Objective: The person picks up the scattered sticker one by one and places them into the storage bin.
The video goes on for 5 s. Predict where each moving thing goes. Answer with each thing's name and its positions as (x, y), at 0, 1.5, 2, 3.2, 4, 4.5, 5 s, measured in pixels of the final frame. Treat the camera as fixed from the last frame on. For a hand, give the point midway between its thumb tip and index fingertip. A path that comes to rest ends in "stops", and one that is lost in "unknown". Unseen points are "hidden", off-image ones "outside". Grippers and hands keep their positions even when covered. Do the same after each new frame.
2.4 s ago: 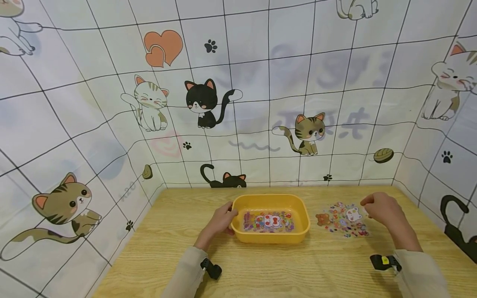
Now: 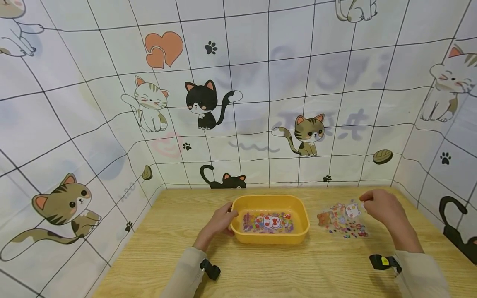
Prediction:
clear sticker sheet with brown bear and white animal: (340, 214) (338, 204) (336, 201) (336, 200) (335, 201) (333, 194) (315, 190)
right hand: (368, 200) (365, 189) (363, 187) (363, 186) (363, 187) (363, 182) (343, 178)

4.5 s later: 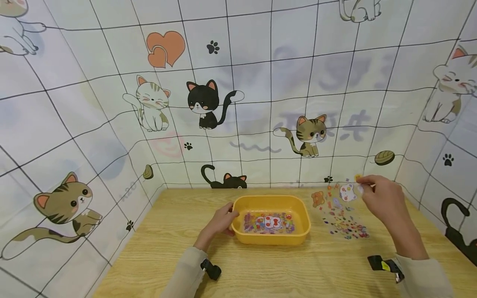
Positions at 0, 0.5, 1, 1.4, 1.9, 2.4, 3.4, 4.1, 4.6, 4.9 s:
clear sticker sheet with brown bear and white animal: (335, 195) (317, 191) (283, 201) (271, 208) (267, 211) (269, 217) (265, 220) stops
right hand: (365, 183) (345, 179) (304, 186) (287, 192) (280, 192) (286, 203) (290, 208) (289, 215) (287, 218) (288, 220)

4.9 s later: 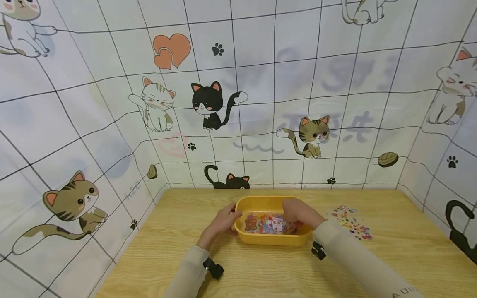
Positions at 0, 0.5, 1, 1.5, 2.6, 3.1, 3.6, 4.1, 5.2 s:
right hand: (290, 221) (291, 220) (291, 217) (291, 207) (312, 202) (321, 202) (329, 202) (340, 205) (364, 226)

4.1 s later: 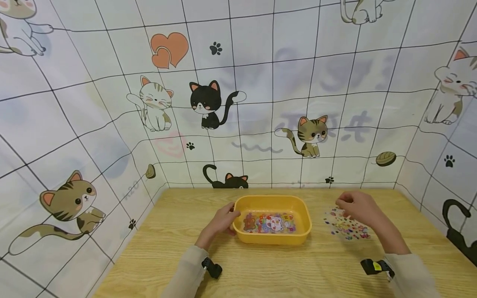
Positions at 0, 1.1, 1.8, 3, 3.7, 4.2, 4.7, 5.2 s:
right hand: (339, 204) (362, 225) (363, 226) (362, 228) (361, 227) (365, 226) stops

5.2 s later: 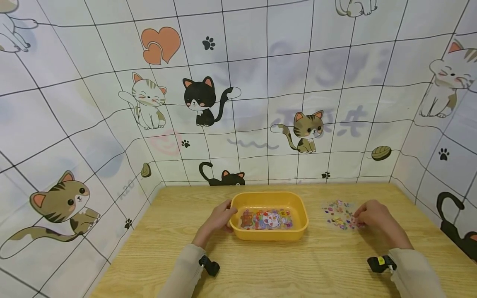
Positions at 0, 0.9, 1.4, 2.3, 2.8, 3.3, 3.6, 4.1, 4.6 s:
clear sticker sheet with small multicolored shapes: (344, 216) (342, 205) (342, 197) (341, 193) (339, 192) (335, 192) (333, 193) stops
right hand: (360, 218) (361, 201) (361, 192) (360, 187) (356, 186) (352, 186) (349, 187) stops

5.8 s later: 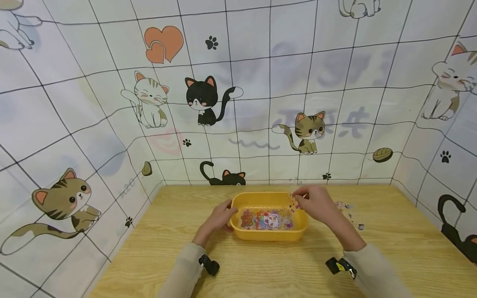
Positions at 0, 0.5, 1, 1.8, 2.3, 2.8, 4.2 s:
clear sticker sheet with small multicolored shapes: (283, 206) (271, 213) (268, 219) stops
right hand: (297, 196) (284, 201) (282, 215) (284, 224) (281, 221) (296, 207) (343, 202)

